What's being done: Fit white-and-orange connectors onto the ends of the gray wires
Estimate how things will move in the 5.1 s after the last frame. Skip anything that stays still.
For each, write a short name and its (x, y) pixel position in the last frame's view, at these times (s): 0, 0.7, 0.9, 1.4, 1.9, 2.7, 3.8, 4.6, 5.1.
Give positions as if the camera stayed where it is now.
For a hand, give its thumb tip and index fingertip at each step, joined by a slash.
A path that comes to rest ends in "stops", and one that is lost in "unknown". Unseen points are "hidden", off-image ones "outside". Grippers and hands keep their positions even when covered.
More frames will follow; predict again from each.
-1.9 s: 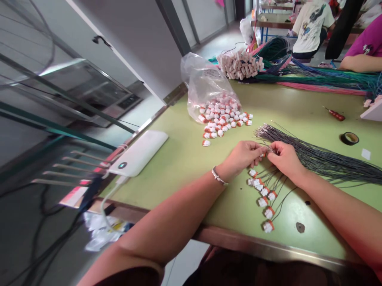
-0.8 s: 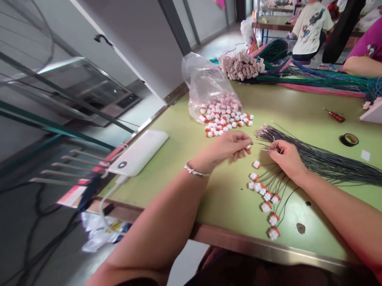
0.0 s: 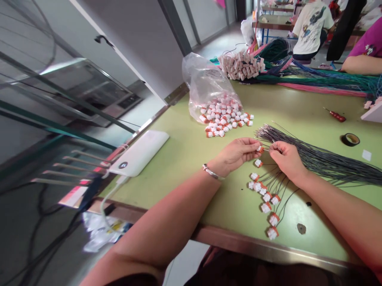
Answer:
white-and-orange connector: (258, 163) (258, 165) (258, 166) (258, 163) (257, 171) hidden hidden hidden hidden
white-and-orange connector: (260, 149) (267, 150) (268, 151) (265, 151) (263, 165) hidden hidden hidden hidden
white-and-orange connector: hidden hidden hidden hidden hidden (231, 132) (260, 150) (263, 153) (264, 153)
left hand: (260, 146)/(260, 147) (266, 152)/(265, 154) (268, 155)/(266, 156) (267, 152)/(264, 150) (266, 167)/(266, 167) (232, 135)/(236, 136) (261, 146)/(262, 149) (265, 149)/(263, 152) (267, 148)/(263, 151)

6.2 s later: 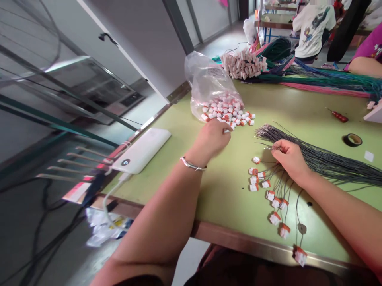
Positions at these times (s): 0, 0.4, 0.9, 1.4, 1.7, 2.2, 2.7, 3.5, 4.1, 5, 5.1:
white-and-orange connector: (227, 131) (262, 148) (264, 149) (265, 150) (267, 152) (266, 151) (265, 151) (257, 161) stops
white-and-orange connector: hidden (210, 131) (210, 131) (210, 131) (210, 131) (210, 131) (210, 131) (233, 138) (251, 143) (264, 147) (264, 147)
left hand: (228, 135)/(233, 134) (262, 147)/(262, 147) (262, 150)/(264, 146) (267, 150)/(266, 149) (269, 151)/(269, 151) (268, 149)/(265, 148) (268, 149)/(265, 149) (216, 131)/(213, 124) (255, 137)/(254, 139) (264, 148)/(266, 145) (264, 147)/(266, 144)
right hand: (273, 152)/(274, 153) (273, 152)/(274, 154) (274, 152)/(274, 155) (274, 154)/(275, 157) (271, 155)/(272, 158) (270, 154)/(271, 154) (271, 154)/(272, 154) (277, 145)/(272, 141) (275, 151)/(276, 150) (272, 153)/(275, 154) (273, 153)/(275, 154)

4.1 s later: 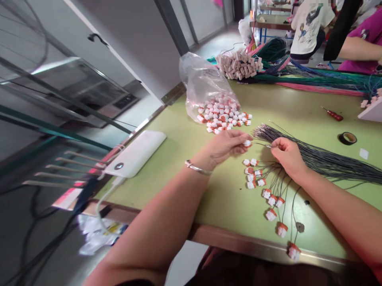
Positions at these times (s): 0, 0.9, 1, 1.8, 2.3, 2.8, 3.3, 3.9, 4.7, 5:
white-and-orange connector: (247, 143) (260, 147) (260, 147) (260, 151) (264, 151) (264, 151) (264, 175) (258, 161) stops
white-and-orange connector: hidden hidden hidden hidden hidden hidden hidden (215, 129) (259, 148) (259, 149)
left hand: (251, 138)/(250, 140) (260, 148)/(263, 145) (261, 147)/(263, 144) (264, 142)/(261, 152) (266, 148)/(263, 153) (265, 147)/(262, 152) (266, 169)/(263, 171) (221, 132)/(221, 130) (260, 151)/(262, 145) (260, 152)/(262, 146)
right hand: (272, 151)/(273, 150) (269, 153)/(272, 154) (269, 153)/(272, 154) (268, 153)/(272, 154) (268, 154)/(270, 155) (268, 155)/(269, 155) (272, 142)/(270, 141) (270, 151)/(272, 152) stops

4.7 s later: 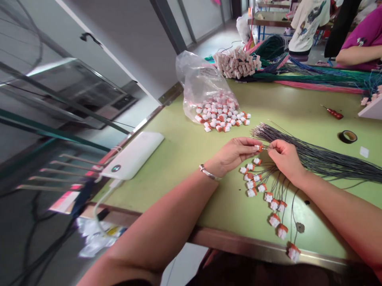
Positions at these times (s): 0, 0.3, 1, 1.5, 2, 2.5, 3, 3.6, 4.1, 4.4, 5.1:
bunch of gray wires with connectors: (279, 179) (279, 179) (279, 179) (277, 180) (278, 181) (280, 179) (283, 188) stops
white-and-orange connector: (258, 148) (258, 149) (262, 149) (261, 151) (262, 153) (258, 154) (267, 186) (263, 179) stops
white-and-orange connector: hidden hidden hidden hidden hidden hidden hidden (230, 126) (258, 152) (261, 152) (265, 154)
left hand: (259, 151)/(261, 145) (259, 152)/(261, 146) (257, 155)/(263, 160) (261, 153)/(257, 150) (262, 157)/(259, 154) (258, 159)/(265, 153) (266, 179)/(267, 182) (233, 130)/(235, 126) (260, 146)/(259, 146) (261, 147)/(263, 150) (268, 153)/(268, 151)
right hand: (269, 152)/(269, 154) (270, 151)/(270, 153) (270, 152)/(270, 155) (266, 154)/(268, 155) (265, 154)/(267, 155) (275, 162)/(273, 156) (266, 151)/(267, 152) (268, 153)/(268, 154) stops

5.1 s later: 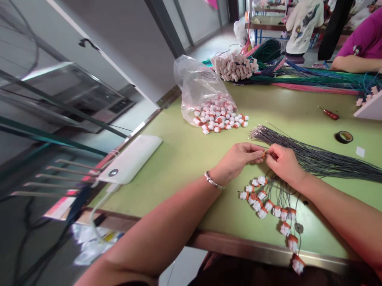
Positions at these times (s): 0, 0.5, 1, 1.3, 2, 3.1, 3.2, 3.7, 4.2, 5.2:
left hand: (266, 154)/(266, 152) (264, 153)/(263, 152) (264, 152)/(262, 151) (264, 151)/(262, 151) (265, 154)/(261, 152) (264, 155)/(261, 152) (263, 154)/(261, 152) (266, 155)/(262, 154) (263, 159)/(262, 158) (253, 150)/(254, 154)
right hand: (266, 157)/(267, 159) (268, 157)/(269, 157) (267, 155)/(269, 157) (266, 155)/(266, 157) (270, 155)/(271, 156) (271, 153)/(270, 153) (271, 153)/(270, 153) (269, 155)/(271, 157) (269, 159)/(270, 160) (260, 152)/(259, 153)

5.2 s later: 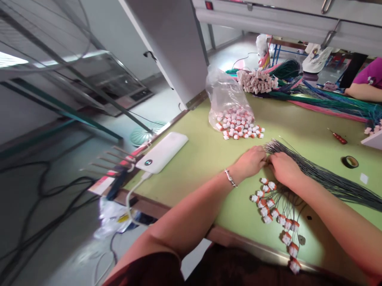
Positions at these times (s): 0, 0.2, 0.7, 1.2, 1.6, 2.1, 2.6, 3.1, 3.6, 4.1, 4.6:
white-and-orange connector: hidden hidden (244, 141) (260, 152) (270, 161) (269, 161) (269, 158) (269, 160) (272, 159) stops
left hand: (266, 162)/(266, 165) (248, 139)/(249, 140) (244, 143)/(245, 143) (265, 153)/(263, 150) (272, 162)/(270, 162) (270, 164)/(270, 163) (271, 159)/(270, 157) (271, 160)/(271, 157) (274, 160)/(273, 158) (274, 161)/(272, 158) (274, 164)/(274, 163)
right hand: (271, 164)/(269, 164) (271, 163)/(269, 163) (272, 162)/(273, 164) (277, 162)/(279, 163) (272, 163)/(275, 166) (273, 164)/(274, 166) (279, 162)/(282, 164) (279, 164)/(281, 165) (276, 165)/(280, 166) (276, 163)/(278, 164) (276, 159)/(277, 161)

